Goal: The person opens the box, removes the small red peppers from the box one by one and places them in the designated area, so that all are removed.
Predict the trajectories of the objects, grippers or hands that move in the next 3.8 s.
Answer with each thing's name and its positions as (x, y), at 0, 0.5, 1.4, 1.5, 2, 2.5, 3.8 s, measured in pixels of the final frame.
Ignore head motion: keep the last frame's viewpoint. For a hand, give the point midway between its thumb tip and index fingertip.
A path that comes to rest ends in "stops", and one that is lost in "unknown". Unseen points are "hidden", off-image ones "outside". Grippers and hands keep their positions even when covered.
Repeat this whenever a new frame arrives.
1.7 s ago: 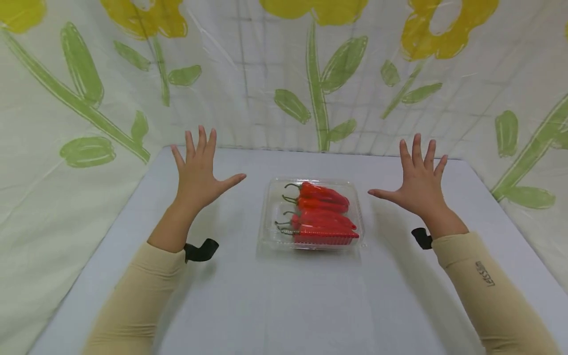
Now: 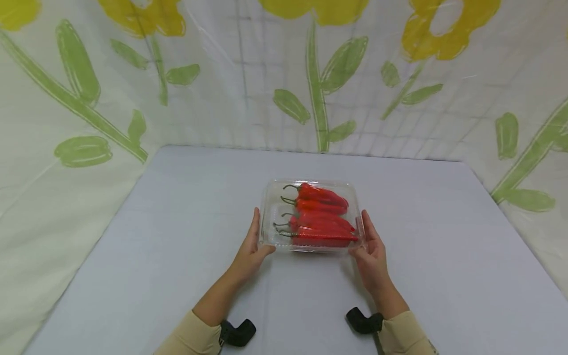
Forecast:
left hand: (262, 227) (261, 228) (261, 228) (261, 227) (260, 227) (259, 227) (256, 183)
right hand: (354, 229) (351, 232) (349, 231) (349, 231) (348, 232) (350, 231) (353, 187)

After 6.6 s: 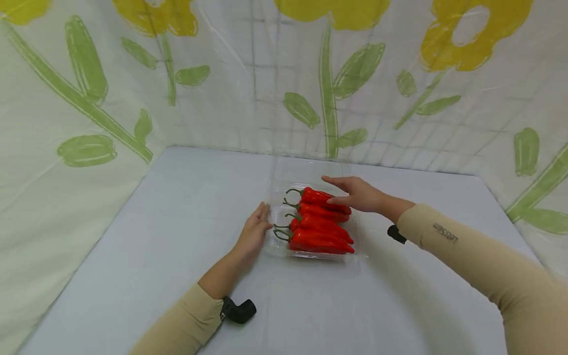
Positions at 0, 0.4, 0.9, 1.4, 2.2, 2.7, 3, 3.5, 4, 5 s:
small red pepper: (323, 198) (323, 198) (320, 198) (319, 197) (316, 190) (330, 175) (345, 169) (370, 165) (377, 170) (366, 183)
right hand: (321, 190) (315, 198) (313, 198) (311, 197) (309, 189) (328, 168) (347, 158) (375, 155) (380, 164) (372, 177)

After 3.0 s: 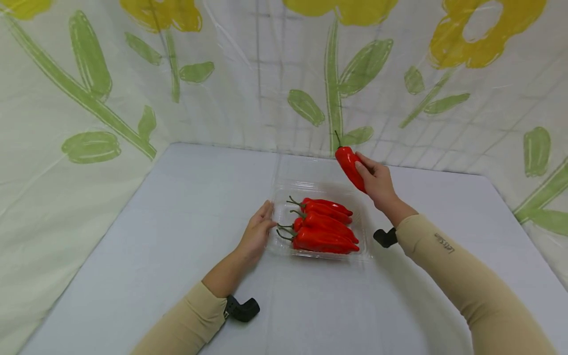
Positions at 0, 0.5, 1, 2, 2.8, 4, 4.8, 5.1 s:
small red pepper: (351, 168) (376, 164) (382, 169) (371, 182) stops
right hand: (353, 157) (380, 154) (385, 163) (377, 176) (352, 167) (316, 208) (313, 212) (311, 208)

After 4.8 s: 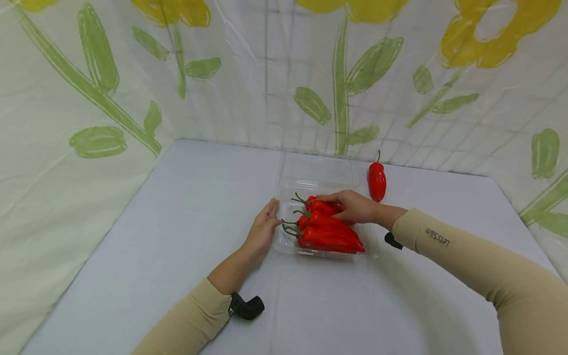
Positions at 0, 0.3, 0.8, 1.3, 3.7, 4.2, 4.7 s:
small red pepper: (329, 209) (327, 205) (333, 199) (360, 188) (403, 185) stops
right hand: (319, 211) (317, 206) (322, 193) (352, 175) (406, 173) unknown

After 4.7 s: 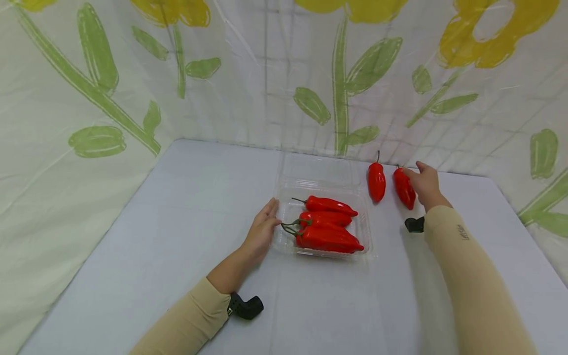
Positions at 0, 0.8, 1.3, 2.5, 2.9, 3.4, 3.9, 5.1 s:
small red pepper: (329, 235) (329, 235) (329, 235) (326, 234) (321, 223) (339, 210) (367, 200) (426, 181)
right hand: (408, 164) (346, 192) (327, 223) (314, 236) (316, 226) (333, 206) (364, 190) (426, 169)

